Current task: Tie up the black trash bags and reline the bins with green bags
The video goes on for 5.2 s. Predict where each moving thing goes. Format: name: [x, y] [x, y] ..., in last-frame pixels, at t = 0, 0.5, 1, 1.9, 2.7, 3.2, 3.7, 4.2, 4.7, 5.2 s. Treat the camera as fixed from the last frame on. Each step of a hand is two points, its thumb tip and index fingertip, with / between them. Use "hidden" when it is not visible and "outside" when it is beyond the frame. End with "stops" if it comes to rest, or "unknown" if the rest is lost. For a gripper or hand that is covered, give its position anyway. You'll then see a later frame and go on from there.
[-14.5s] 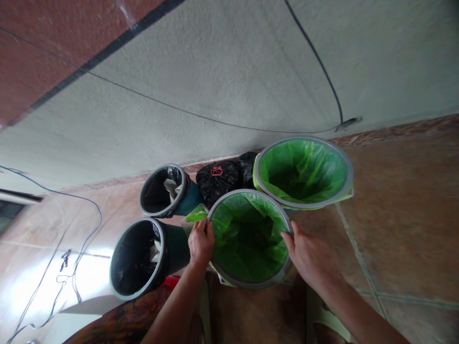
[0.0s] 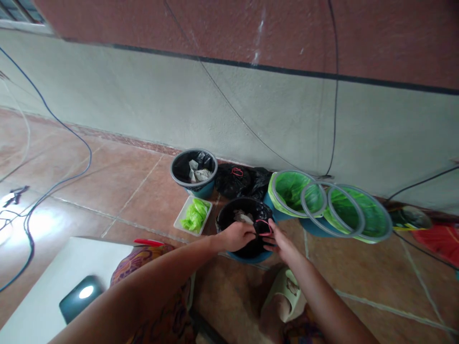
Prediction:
black drawstring trash bag: [246, 229] [247, 230] [246, 232] [249, 233] [249, 231] [249, 234] [246, 230] [251, 230] [254, 229] [256, 234]
left hand: [253, 237]/[257, 240] [239, 225]/[234, 221] [224, 207]/[227, 207] [229, 223]/[229, 224] [219, 201]/[223, 202] [223, 211]/[227, 209] [226, 199]/[225, 204] [231, 184]/[234, 192] [232, 181]/[233, 186] [266, 195]/[273, 194]
right hand: [267, 220]/[262, 228] [265, 219]/[262, 217] [262, 227]/[261, 223] [274, 229]/[272, 227] [292, 229]/[286, 225] [269, 237]/[279, 231] [271, 256]/[272, 240] [301, 209]/[303, 202] [311, 211]/[312, 212] [284, 202]/[282, 196]

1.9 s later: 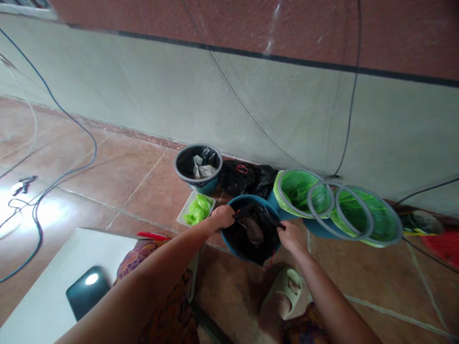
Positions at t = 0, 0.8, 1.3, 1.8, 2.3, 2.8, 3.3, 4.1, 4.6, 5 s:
black drawstring trash bag: [253, 231] [253, 229] [253, 233] [250, 229] [256, 228] [260, 228] [263, 233] stops
left hand: [233, 220]/[233, 221] [223, 198]/[228, 199] [227, 208]/[231, 207] [231, 196]/[230, 201] [237, 181]/[239, 189] [239, 178]/[239, 183] [275, 194]/[282, 193] [289, 192]/[295, 199] [287, 196]/[291, 203] [286, 201]/[288, 206]
right hand: [278, 228]/[276, 226] [297, 229]/[290, 225] [273, 237]/[283, 230] [274, 255]/[276, 239] [310, 210]/[312, 203] [320, 212]/[321, 213] [295, 202]/[292, 196] [299, 203]/[298, 193] [268, 212]/[267, 203] [274, 200]/[269, 213]

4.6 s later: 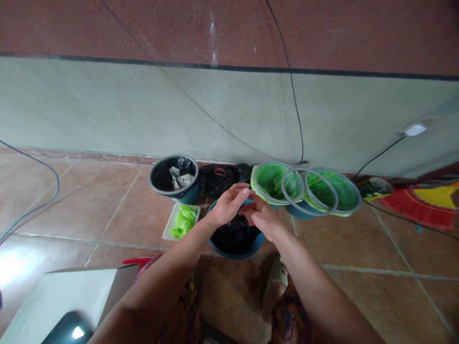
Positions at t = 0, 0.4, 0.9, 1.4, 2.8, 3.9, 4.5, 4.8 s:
left hand: [250, 191]/[258, 197] [252, 196]/[257, 200] [250, 211]/[251, 219] [237, 195]/[238, 204] [244, 215]/[252, 219] [242, 205]/[246, 207] [238, 207]/[237, 213] [246, 214]/[244, 215]
right hand: [241, 209]/[239, 201] [244, 196]/[243, 210] [257, 188]/[254, 197] unknown

